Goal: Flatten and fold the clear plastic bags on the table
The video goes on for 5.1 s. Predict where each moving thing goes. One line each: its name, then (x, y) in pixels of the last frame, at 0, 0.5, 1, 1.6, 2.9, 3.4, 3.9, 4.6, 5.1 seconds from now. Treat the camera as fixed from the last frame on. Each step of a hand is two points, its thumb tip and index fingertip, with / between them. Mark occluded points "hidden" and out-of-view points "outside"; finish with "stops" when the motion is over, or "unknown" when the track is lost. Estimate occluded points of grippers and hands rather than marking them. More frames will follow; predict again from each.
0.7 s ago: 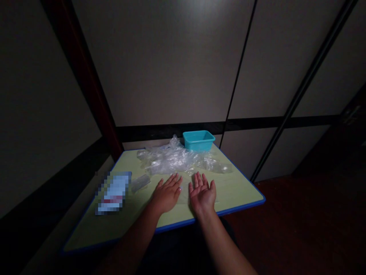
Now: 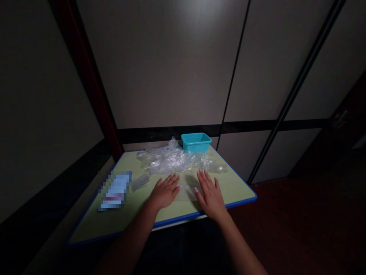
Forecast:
flattened clear plastic bag: (186, 188) (187, 189) (187, 190) (186, 191) (180, 193) (180, 193) (181, 192) stops
right hand: (196, 189)/(197, 173) (192, 196)/(193, 182) (203, 194)/(207, 180) (204, 212)/(201, 192) (202, 207)/(197, 189) (203, 206)/(197, 186) (190, 204)/(187, 185) (198, 183)/(194, 176) (178, 183)/(170, 174)

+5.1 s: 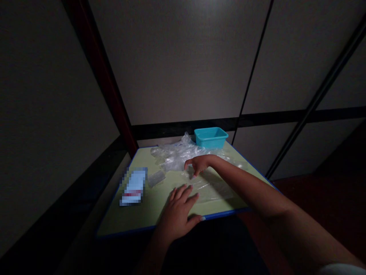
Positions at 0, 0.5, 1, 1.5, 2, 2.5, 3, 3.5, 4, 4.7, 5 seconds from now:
left hand: (201, 218)/(200, 196) (200, 216)/(199, 195) (201, 214)/(199, 195) (199, 214)/(199, 195) (200, 217)/(201, 199) (199, 217)/(202, 199) (199, 216)/(202, 199) (196, 214)/(199, 200) (188, 218)/(191, 207) (190, 219)/(193, 207) (186, 214)/(188, 206)
right hand: (194, 181)/(186, 171) (186, 185)/(186, 176) (192, 184)/(197, 177) (197, 184)/(197, 180) (199, 184)/(198, 182) (199, 183)/(199, 185) (199, 192)/(198, 192) (200, 189)/(197, 186) (199, 187)/(197, 187) (195, 189)/(195, 190) (196, 190)/(195, 192)

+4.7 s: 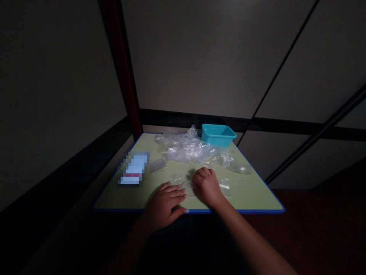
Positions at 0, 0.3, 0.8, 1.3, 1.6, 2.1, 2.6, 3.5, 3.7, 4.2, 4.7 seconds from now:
left hand: (185, 210)/(189, 199) (182, 204)/(185, 197) (186, 206)/(191, 185) (189, 214)/(193, 188) (191, 218)/(195, 188) (196, 221)/(199, 190) (195, 220)/(199, 191) (197, 220)/(200, 190) (196, 219)/(197, 186) (195, 229)/(195, 188) (195, 226)/(195, 187)
right hand: (194, 182)/(193, 183) (195, 184)/(194, 185) (192, 189)/(188, 186) (197, 198)/(194, 178) (197, 196)/(194, 178) (203, 190)/(200, 174) (201, 192)/(199, 175) (213, 186)/(213, 171) (204, 193)/(201, 175) (190, 188)/(188, 175) (209, 184)/(208, 172)

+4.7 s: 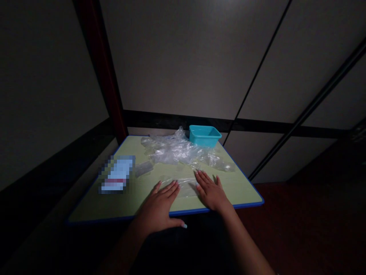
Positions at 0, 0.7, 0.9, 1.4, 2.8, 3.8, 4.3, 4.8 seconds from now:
right hand: (197, 184)/(195, 172) (184, 195)/(183, 180) (191, 192)/(191, 178) (203, 191)/(204, 175) (189, 206)/(190, 187) (177, 200)/(177, 181) (175, 199)/(175, 181) (174, 199)/(176, 180)

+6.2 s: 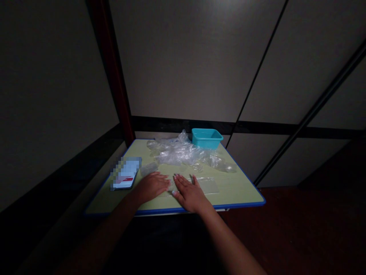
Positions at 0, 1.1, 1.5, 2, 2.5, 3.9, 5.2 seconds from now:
left hand: (167, 188)/(171, 186) (173, 198)/(175, 180) (174, 198)/(174, 180) (174, 200)/(177, 182) (172, 198)/(172, 184) (172, 198)/(174, 183) (172, 201)/(174, 186)

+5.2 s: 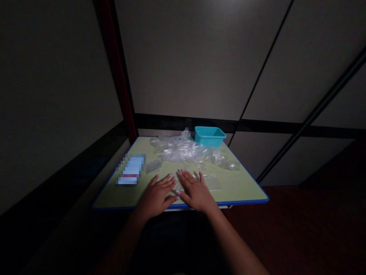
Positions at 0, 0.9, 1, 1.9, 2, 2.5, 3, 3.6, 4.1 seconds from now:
right hand: (177, 193)/(179, 173) (179, 189)/(182, 172) (178, 191)/(180, 175) (190, 186)/(192, 174) (191, 187)/(192, 174) (179, 188)/(181, 174) (183, 186)/(185, 173) (192, 190)/(194, 174) (188, 195)/(189, 178)

